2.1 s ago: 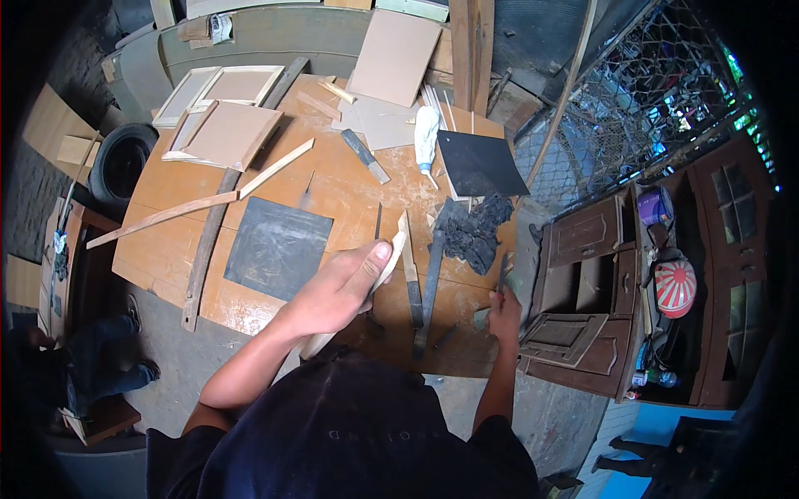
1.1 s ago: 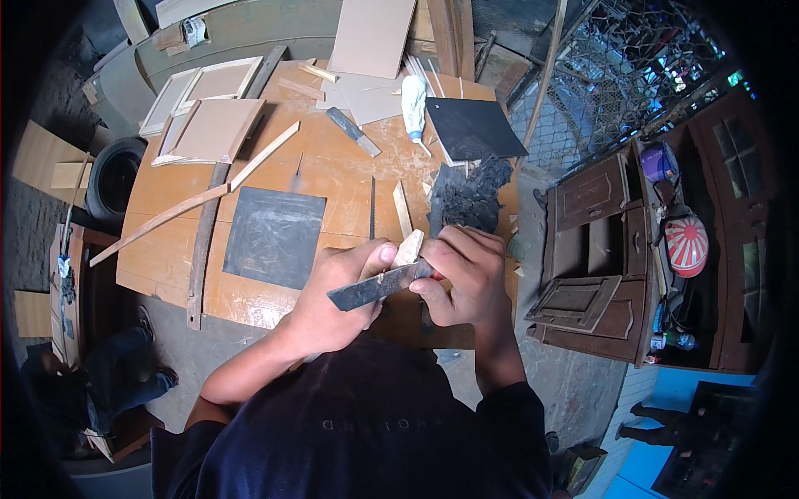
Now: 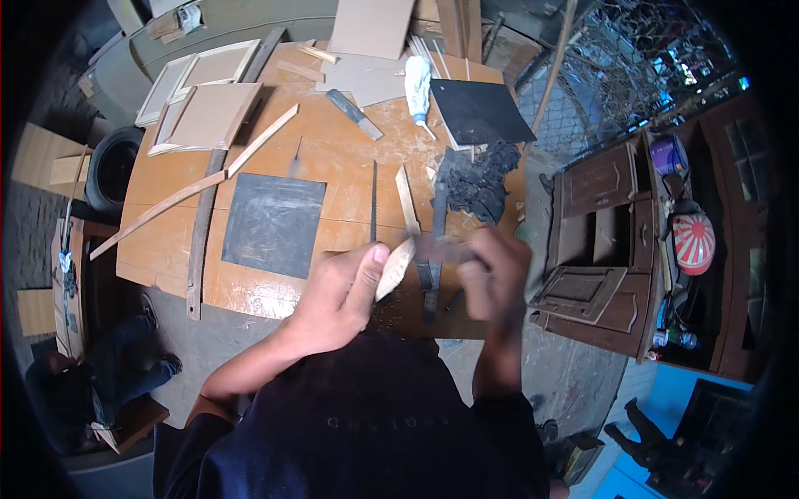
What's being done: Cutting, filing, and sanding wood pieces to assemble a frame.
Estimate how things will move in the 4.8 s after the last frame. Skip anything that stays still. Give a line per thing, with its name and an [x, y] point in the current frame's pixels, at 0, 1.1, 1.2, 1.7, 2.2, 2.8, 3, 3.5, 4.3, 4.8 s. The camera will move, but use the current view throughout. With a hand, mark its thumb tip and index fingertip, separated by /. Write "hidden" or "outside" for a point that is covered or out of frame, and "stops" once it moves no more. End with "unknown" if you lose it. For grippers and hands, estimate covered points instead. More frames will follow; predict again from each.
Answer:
short mitered wooden strip: [390, 274] [389, 277] [389, 278] [393, 273] [393, 283] [392, 288] [387, 323] [398, 257] [257, 247] [297, 239]
red-handled knife: [452, 251] [412, 260] [414, 261] [423, 255] [506, 233] [409, 271] [484, 194] [391, 278] [493, 245] [489, 239]
left hand: [380, 252]/[375, 284] [380, 258]/[377, 277] [383, 259]/[379, 277] [383, 256]/[379, 275] [381, 264]/[376, 287] [384, 272]/[386, 279] [376, 292]/[374, 304] [381, 249]/[377, 271] [203, 170]/[223, 197] [262, 201]/[282, 208]
right hand: [454, 260]/[466, 257] [415, 261]/[437, 246] [417, 261]/[439, 246] [429, 254]/[442, 241] [506, 245]/[505, 247] [408, 271]/[440, 264] [491, 221]/[496, 229] [400, 282]/[420, 277] [465, 226]/[479, 221] [325, 276]/[328, 261]

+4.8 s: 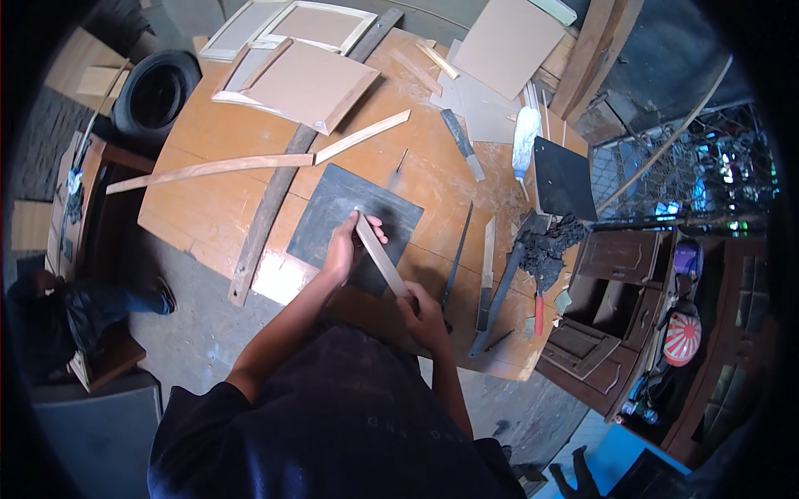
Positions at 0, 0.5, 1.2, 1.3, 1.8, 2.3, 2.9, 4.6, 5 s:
short mitered wooden strip: [381, 257] [439, 247] [457, 252] [453, 253] [405, 248] [399, 247] [396, 247] stops
tan board with two frame strips: [308, 82] [305, 82] [318, 167] [329, 200] [352, 239] stops
left hand: [353, 206]/[373, 220] [335, 119]/[335, 122] [282, 241]/[283, 225] [285, 269]/[288, 251] [302, 284]/[305, 272] [299, 276]/[287, 253] unknown
right hand: [398, 299]/[403, 284] [429, 290]/[436, 280] [441, 298]/[448, 286] [433, 298]/[441, 286] [394, 276]/[403, 270] [389, 265]/[398, 271] [382, 266]/[397, 268] [379, 271]/[392, 269] [373, 272]/[394, 268]

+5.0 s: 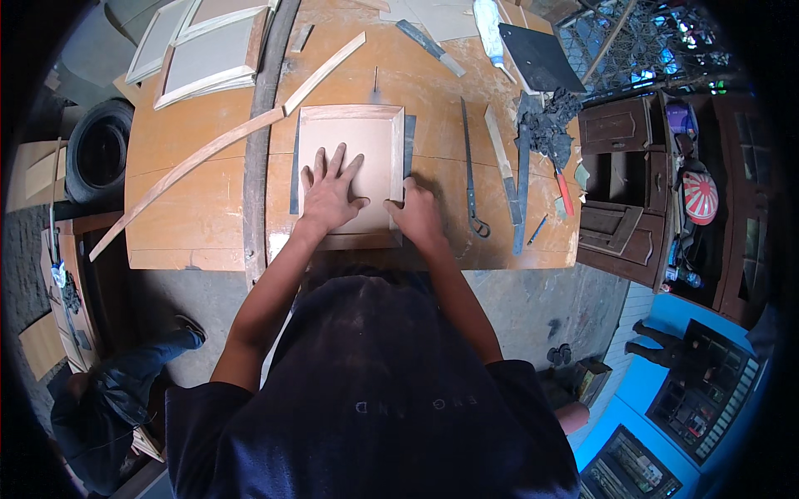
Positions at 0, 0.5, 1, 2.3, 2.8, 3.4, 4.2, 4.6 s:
short mitered wooden strip: [397, 172] [399, 172] [399, 172] hidden [400, 171] [399, 171] [398, 171] [424, 173]

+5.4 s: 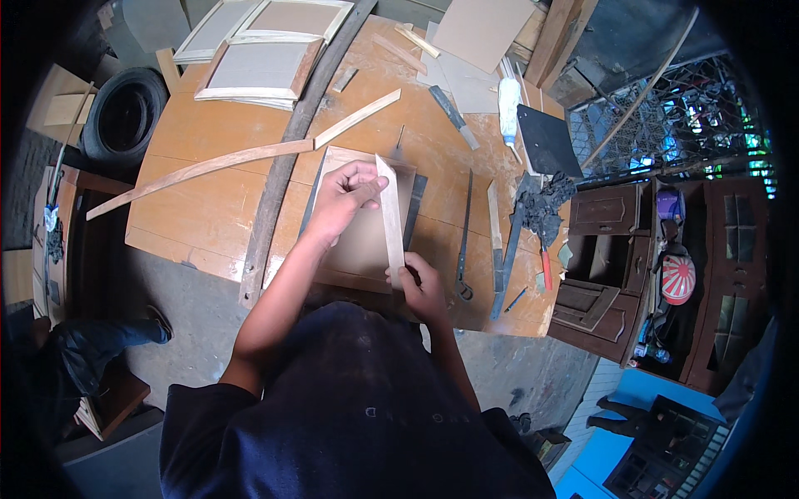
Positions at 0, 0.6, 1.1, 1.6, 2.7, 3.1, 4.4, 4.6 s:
short mitered wooden strip: [391, 222] [377, 242] [382, 244] [383, 245] [380, 228] [375, 240] [431, 212] [440, 212]
tan board with two frame strips: [358, 225] [358, 225] [358, 225] [358, 225] [358, 225] [358, 225] [393, 218] [403, 219]
left hand: [383, 181]/[384, 178] [348, 211]/[349, 195] [336, 212]/[340, 204] [338, 212]/[343, 203] [308, 204]/[311, 195] [312, 211]/[314, 209] [358, 241]/[343, 226] [366, 242]/[352, 227]
right hand: [402, 267]/[392, 263] [389, 278]/[393, 260] [399, 280]/[402, 258] [398, 278]/[402, 258] [426, 260]/[438, 236] [411, 268]/[419, 254] [429, 256]/[433, 256] [438, 254]/[442, 256]

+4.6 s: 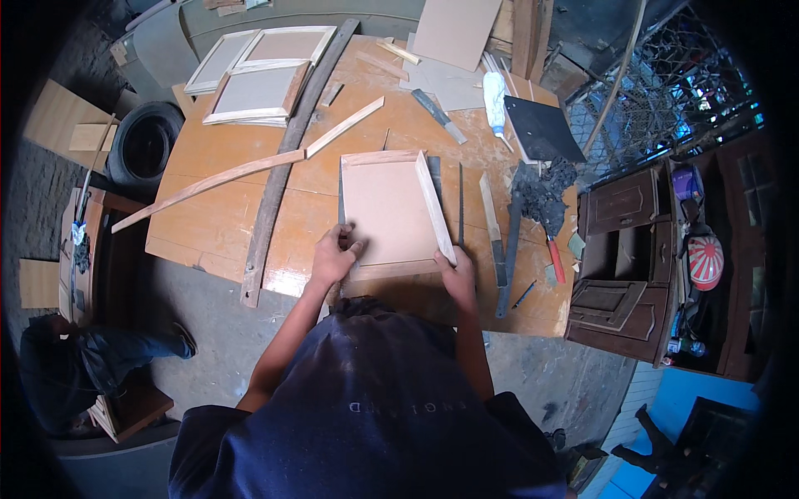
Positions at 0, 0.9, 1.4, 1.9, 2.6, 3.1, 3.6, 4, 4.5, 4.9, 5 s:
short mitered wooden strip: [436, 210] [463, 221] [442, 212] [427, 215] [418, 221] [427, 213] [420, 206] [450, 257] [425, 248] [419, 251] [422, 262]
tan board with two frame strips: [391, 215] [378, 206] [231, 128] [241, 136] [250, 128] stops
left hand: [361, 243]/[350, 230] [349, 167]/[350, 153] [185, 168]/[189, 163] [220, 175]/[225, 175] [356, 178]/[365, 174] [368, 164]/[380, 160] [339, 162]/[353, 161] [397, 200]/[409, 200] [390, 204]/[387, 179] [389, 206]/[388, 181] unknown
right hand: [436, 252]/[442, 255] [472, 264]/[467, 271] [462, 251]/[454, 254] [452, 254]/[444, 254] [460, 265]/[437, 262] [482, 262]/[467, 250] [497, 246]/[483, 223] [415, 226]/[417, 211] [407, 210]/[408, 198] [406, 211]/[406, 202] [410, 222]/[410, 213]

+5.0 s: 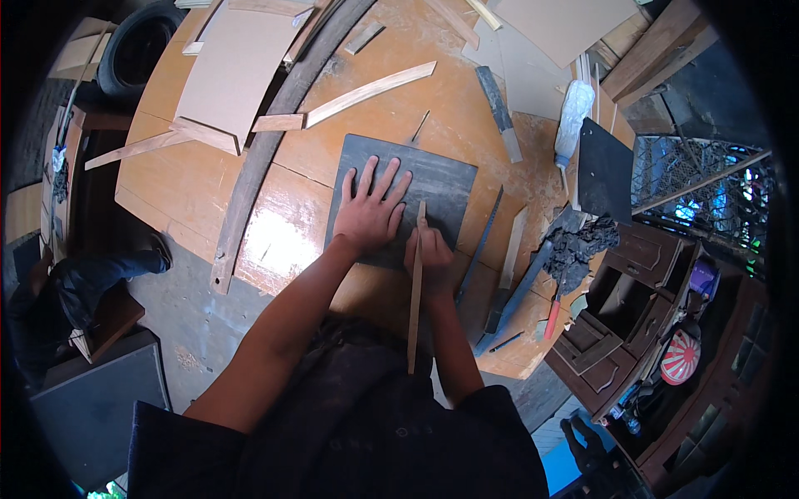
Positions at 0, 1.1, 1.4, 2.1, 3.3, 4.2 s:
short mitered wooden strip: [417, 284] [418, 276] [420, 258] [418, 262] [417, 282] [420, 265]
right hand: [418, 232]/[421, 222] [412, 221]/[417, 213] [413, 198]/[422, 189] [416, 232]/[424, 212] [413, 263]/[420, 245] [415, 242]/[423, 219]

